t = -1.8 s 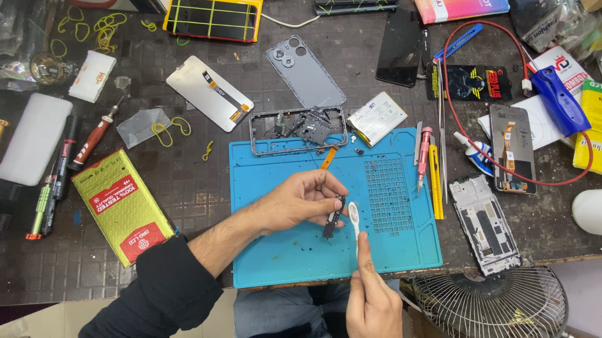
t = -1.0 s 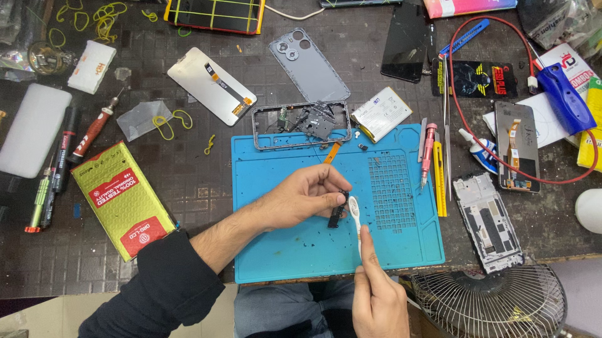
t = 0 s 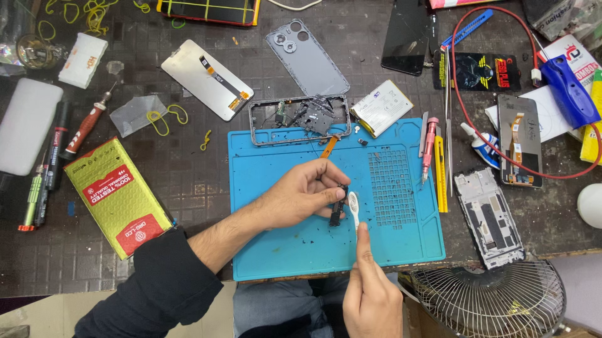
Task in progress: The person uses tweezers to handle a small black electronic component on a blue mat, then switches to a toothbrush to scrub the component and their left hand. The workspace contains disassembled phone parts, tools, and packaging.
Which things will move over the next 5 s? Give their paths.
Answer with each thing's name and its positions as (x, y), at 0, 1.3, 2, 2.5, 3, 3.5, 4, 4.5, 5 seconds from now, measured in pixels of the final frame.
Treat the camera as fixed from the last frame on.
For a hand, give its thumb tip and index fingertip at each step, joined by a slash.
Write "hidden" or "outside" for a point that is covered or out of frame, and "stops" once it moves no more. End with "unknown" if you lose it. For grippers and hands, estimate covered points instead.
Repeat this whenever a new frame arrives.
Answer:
white and orange toothbrush: (358, 233) (363, 243) (356, 235) (374, 193) (366, 180) stops
small black phone component: (339, 206) (337, 206) (334, 219) (335, 207) (340, 206) (339, 191) stops
left hand: (340, 192)/(345, 185) (339, 191)/(351, 185) (337, 202)/(354, 190) (333, 193)/(352, 178) (333, 193)/(350, 175) (331, 193)/(345, 172) stops
right hand: (360, 266)/(367, 224) (362, 271)/(371, 233) (358, 266)/(363, 225) (374, 231)/(386, 190) (344, 211)/(356, 194) (348, 207)/(359, 213) stops

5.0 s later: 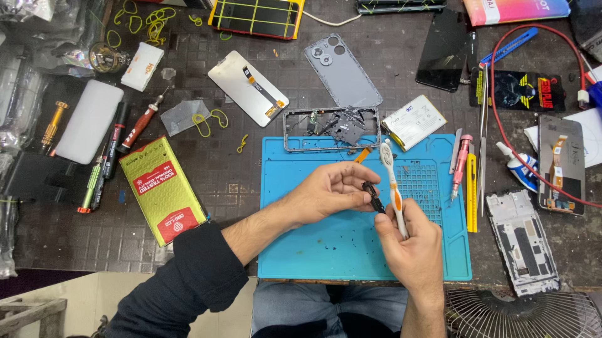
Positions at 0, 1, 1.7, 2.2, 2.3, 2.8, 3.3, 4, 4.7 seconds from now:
white and orange toothbrush: (396, 192) (397, 210) (371, 243) (372, 244) (374, 241) (375, 244) (376, 251) (372, 261) (378, 246)
small black phone component: (373, 198) (354, 225) (358, 230) (358, 230) (359, 230) (361, 238) (362, 235) (354, 225) (362, 232)
left hand: (364, 197)/(374, 182) (349, 216)/(357, 198) (352, 218)/(358, 203) (351, 217)/(360, 203) (356, 222)/(364, 206) (359, 228)/(367, 213) (358, 225)/(367, 210) (348, 216)/(353, 199) (359, 224)/(365, 208)
right hand: (379, 215)/(388, 224) (398, 238)/(407, 203) (375, 271)/(376, 233) (375, 275)/(378, 233) (377, 270)/(380, 228) (379, 275)/(381, 233) (379, 279)/(382, 239) (376, 290)/(376, 249) (380, 276)/(384, 232)

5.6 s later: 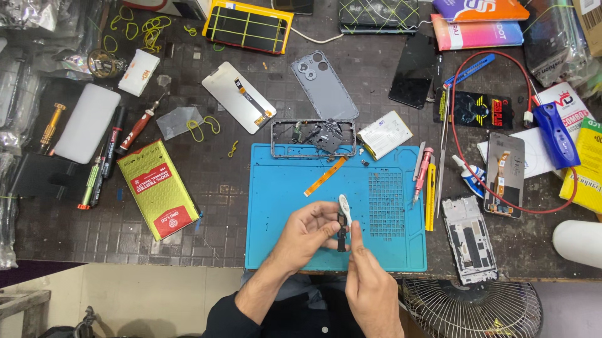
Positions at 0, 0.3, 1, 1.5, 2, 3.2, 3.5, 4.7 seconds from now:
white and orange toothbrush: (353, 234) (353, 235) (332, 211) (315, 216) (326, 222) (300, 27) (309, 1) outside
left hand: (339, 224)/(345, 210) (341, 224)/(347, 197) (342, 228)/(352, 205) (335, 232)/(350, 204) (340, 233)/(351, 205) (340, 222)/(340, 198) stops
right hand: (352, 259)/(357, 222) (358, 264)/(358, 224) (339, 224)/(343, 210) (333, 225)/(336, 214) (343, 226)/(352, 218) (319, 30)/outside (329, 6)/outside (332, 13)/outside

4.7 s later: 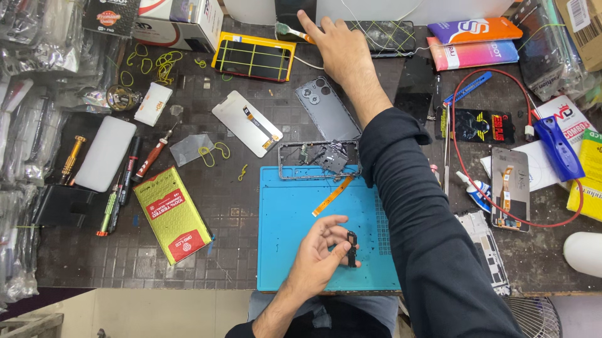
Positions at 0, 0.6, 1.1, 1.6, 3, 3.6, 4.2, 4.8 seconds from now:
white and orange toothbrush: (308, 38) (304, 46) (342, 143) (417, 137) (504, 229) (367, 266) (361, 264) (367, 275)
small black phone component: (352, 250) (352, 246) (349, 244) (348, 240) (346, 242) (346, 243) (349, 250) (347, 238)
silver and black phone chassis plate: (483, 252) (483, 252) (482, 219) (468, 261) (500, 239) stops
left hand: (348, 244)/(347, 220) (348, 242)/(348, 219) (344, 235)/(350, 222) (342, 232)/(347, 218) (342, 233)/(346, 221) (340, 235)/(345, 221) (344, 240)/(346, 225) (348, 247)/(341, 223)
right hand: (331, 48)/(303, 11) (331, 59)/(308, 16) (347, 162)/(355, 137) (414, 164)/(419, 150) (496, 261)/(509, 222) (376, 282)/(365, 260) (364, 276)/(356, 271) (376, 292)/(369, 264)

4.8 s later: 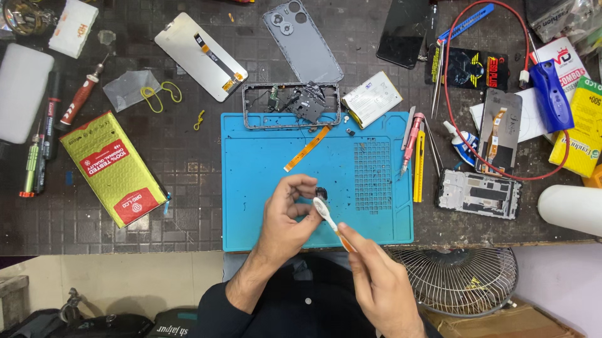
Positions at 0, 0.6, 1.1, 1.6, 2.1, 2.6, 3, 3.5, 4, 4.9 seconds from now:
white and orange toothbrush: (341, 237) (343, 249) (343, 251) (332, 247) (315, 249) (301, 216) (315, 217) (302, 283) (313, 270) (311, 275)
small black phone component: (321, 198) (324, 204) (323, 205) (319, 200) (282, 191) (260, 195) (275, 200) (283, 151) (283, 142) (278, 139)
left hand: (322, 207)/(314, 181) (323, 207)/(310, 175) (322, 205)/(306, 172) (318, 201)/(299, 170) (275, 185)/(271, 167) (253, 192)/(247, 175) (266, 197)/(263, 177) (270, 149)/(265, 146) (270, 143)/(258, 138) (266, 140)/(253, 139)
right hand: (350, 253)/(344, 225) (352, 264)/(342, 240) (352, 265)/(341, 244) (341, 265)/(334, 239) (322, 262)/(321, 248) (285, 236)/(293, 221) (306, 232)/(310, 237) (291, 262)/(293, 251) (294, 255)/(303, 252) (294, 262)/(302, 256)

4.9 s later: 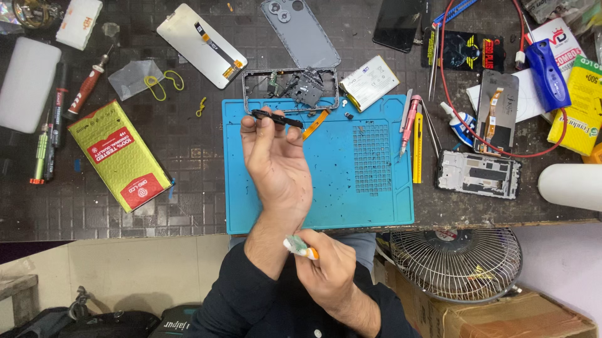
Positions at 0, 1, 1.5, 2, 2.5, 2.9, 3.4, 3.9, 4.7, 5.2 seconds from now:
white and orange toothbrush: (312, 253) (322, 244) (322, 234) (322, 226) (331, 216) (324, 235) (322, 231) (321, 226) (360, 223) (379, 218)
left hand: (265, 120)/(252, 119) (270, 120)/(255, 122) (266, 121)/(246, 118) (267, 122)/(249, 122) (272, 120)/(255, 120) (267, 120)/(251, 121) (269, 124)/(250, 123) (267, 122)/(251, 123) (270, 116)/(261, 119) (268, 113)/(266, 117)
right hand: (295, 241)/(303, 234) (300, 229)/(308, 222) (303, 224)/(312, 219) (305, 223)/(315, 219) (324, 219)/(333, 209) (306, 226)/(316, 222) (308, 224)/(315, 217) (308, 222)/(316, 215) (358, 226)/(352, 223) (367, 214)/(366, 229)

